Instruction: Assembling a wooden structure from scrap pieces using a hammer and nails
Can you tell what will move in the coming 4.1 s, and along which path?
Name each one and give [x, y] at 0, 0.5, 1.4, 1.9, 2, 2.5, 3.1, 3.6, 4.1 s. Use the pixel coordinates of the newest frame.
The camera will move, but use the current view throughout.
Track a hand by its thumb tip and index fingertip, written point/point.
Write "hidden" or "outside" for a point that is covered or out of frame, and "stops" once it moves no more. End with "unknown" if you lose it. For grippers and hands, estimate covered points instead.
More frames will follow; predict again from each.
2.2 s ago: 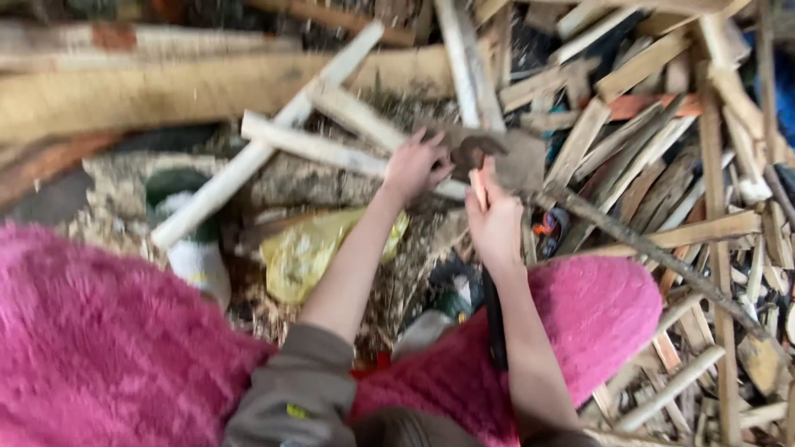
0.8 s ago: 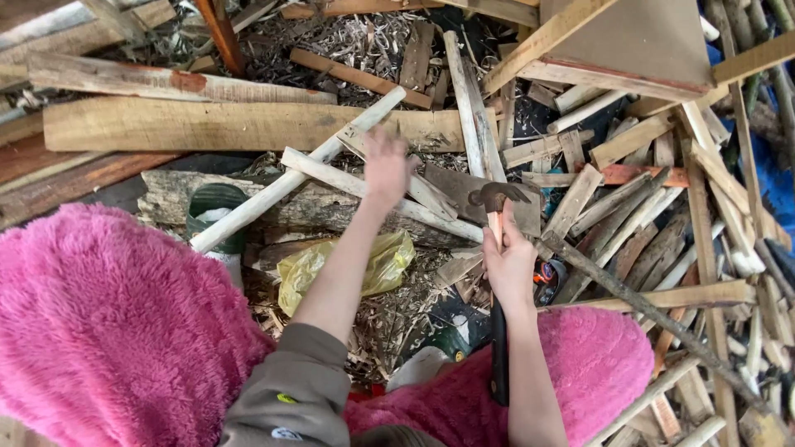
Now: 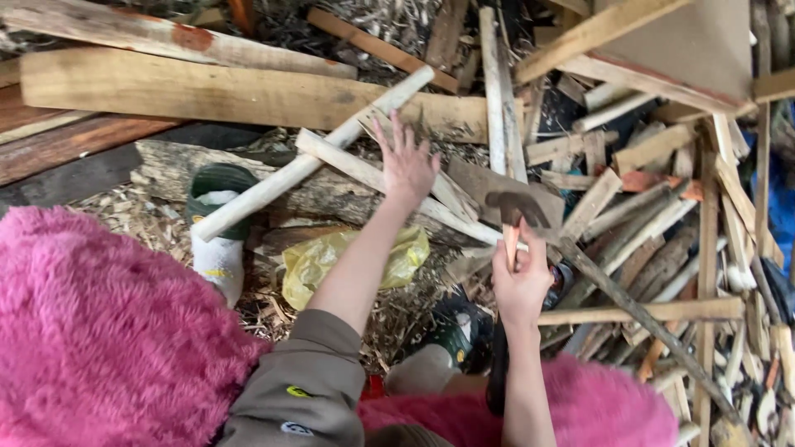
claw hammer with black and orange handle: [504, 296] [510, 292] [527, 295] [519, 308] [521, 301] [506, 293] [489, 279] stops
left hand: [439, 155]/[423, 140] [438, 152]/[423, 143] [442, 149]/[424, 138] [452, 148]/[431, 139] [452, 148]/[430, 141] [450, 147]/[451, 134] [349, 242]/[348, 247] [347, 229]/[346, 239] [513, 283]/[516, 285]
right hand: [504, 246]/[522, 223] [506, 240]/[520, 222] [536, 244]/[553, 233] [524, 256]/[544, 236] [527, 250]/[549, 231] [507, 235]/[516, 217] [501, 225]/[508, 209] [506, 225]/[513, 211] [508, 226]/[514, 215]

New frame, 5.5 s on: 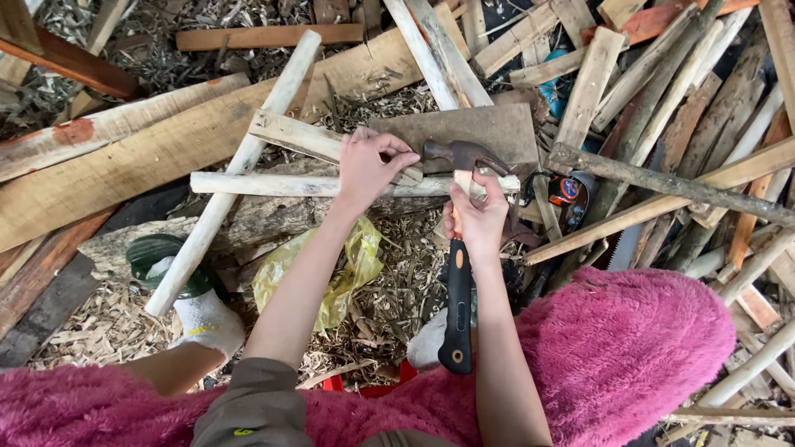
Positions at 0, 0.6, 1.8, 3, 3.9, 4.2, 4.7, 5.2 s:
claw hammer with black and orange handle: [460, 252] [459, 251] [458, 250] [447, 266] [440, 264] [440, 268] [448, 278] [433, 263]
left hand: [415, 154]/[407, 152] [404, 136]/[396, 134] [423, 165]/[417, 152] [430, 171]/[424, 162] [429, 167]/[422, 166] [428, 167]/[421, 164] [431, 169]/[422, 167] [438, 173]/[427, 167]
right hand: [456, 186]/[468, 174] [457, 186]/[470, 174] [458, 185]/[471, 173] [438, 208]/[448, 170] [428, 209]/[437, 168] [423, 205]/[434, 160] [422, 172]/[422, 161] [388, 171]/[404, 220]

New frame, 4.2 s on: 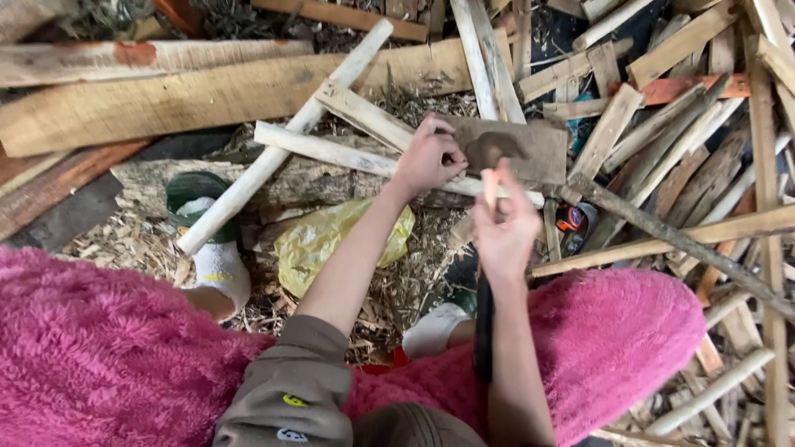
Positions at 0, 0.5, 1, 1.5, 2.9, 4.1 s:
claw hammer with black and orange handle: [487, 255] [525, 256] [485, 249] [496, 244] stops
left hand: [463, 168]/[457, 163] [466, 170]/[458, 166] [473, 175]/[464, 168] [474, 174]/[468, 167] [471, 166]/[467, 138] [471, 171]/[464, 167]
right hand: [483, 196]/[505, 158] [526, 160]/[524, 151] [457, 158]/[459, 205] [464, 159]/[478, 175] [478, 154]/[491, 165] [468, 159]/[479, 160]

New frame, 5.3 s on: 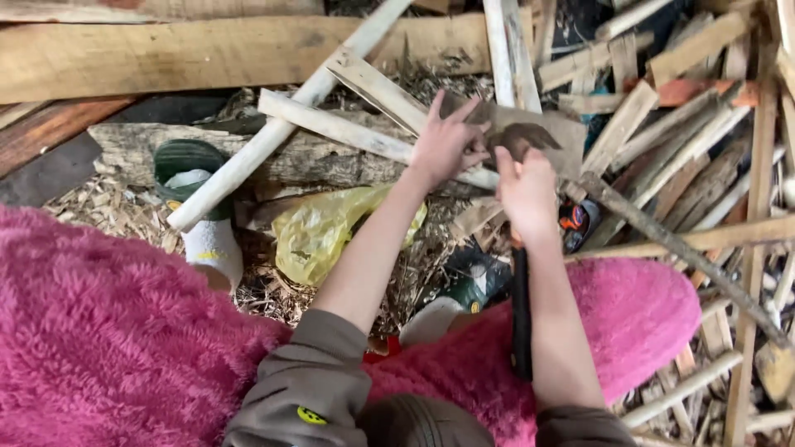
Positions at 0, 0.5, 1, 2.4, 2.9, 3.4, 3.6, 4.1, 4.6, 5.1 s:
right hand: [501, 152]/[501, 167] [509, 156]/[511, 205] [505, 142]/[505, 161] [499, 149]/[495, 179] [496, 152]/[497, 181] [502, 154]/[506, 171] [487, 160]/[492, 184] [508, 153]/[503, 168] [488, 154]/[496, 182] [504, 157]/[500, 172]

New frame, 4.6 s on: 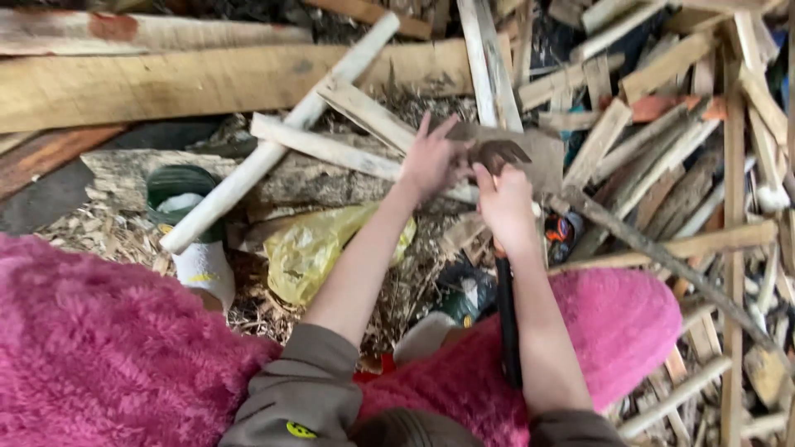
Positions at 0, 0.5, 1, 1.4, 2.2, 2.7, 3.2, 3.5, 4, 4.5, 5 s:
claw hammer with black and orange handle: [502, 256] [508, 258] [503, 257] [510, 256] [506, 262] [519, 254] [518, 236] [521, 250] [516, 245] [503, 251] [511, 257]
left hand: [471, 177]/[464, 167] [476, 178]/[466, 170] [476, 179]/[466, 168] [473, 173]/[457, 176] [437, 115]/[404, 77] [435, 114]/[411, 76] [438, 115]/[413, 84] [441, 115]/[415, 83] [441, 117]/[416, 81] stops
right hand: [474, 165]/[483, 192] [489, 168]/[486, 182] [471, 169]/[476, 190] [493, 166]/[491, 179] [489, 172]/[484, 183] [486, 159]/[491, 170] [497, 136]/[496, 148] [496, 148]/[496, 157] [516, 143]/[516, 141] [505, 157]/[502, 161] [490, 159]/[490, 183]

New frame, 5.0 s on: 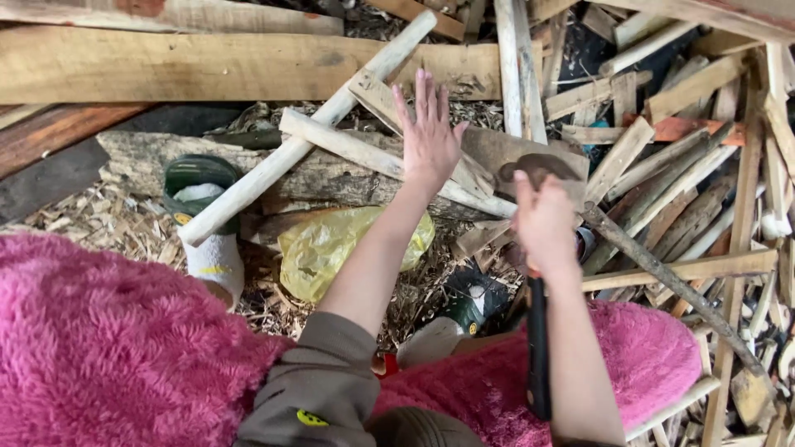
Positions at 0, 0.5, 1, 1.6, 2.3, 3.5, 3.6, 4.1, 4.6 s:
claw hammer with black and orange handle: [535, 276] [560, 262] [572, 262] [550, 265] [540, 322] [560, 343] [565, 346] [577, 342] [574, 341]
left hand: [469, 121]/[443, 80] [468, 119]/[440, 79] [467, 119]/[441, 78] [461, 117]/[440, 73] [468, 113]/[445, 71] [470, 170]/[481, 102] [451, 164]/[438, 156] [435, 232]/[442, 202] [422, 224]/[447, 202]
right hand: [523, 174]/[520, 198] [564, 155]/[566, 155] [589, 148]/[580, 162] [526, 160]/[516, 177] [579, 229]/[558, 242] [620, 267]/[608, 270] [623, 270]/[611, 273] stops

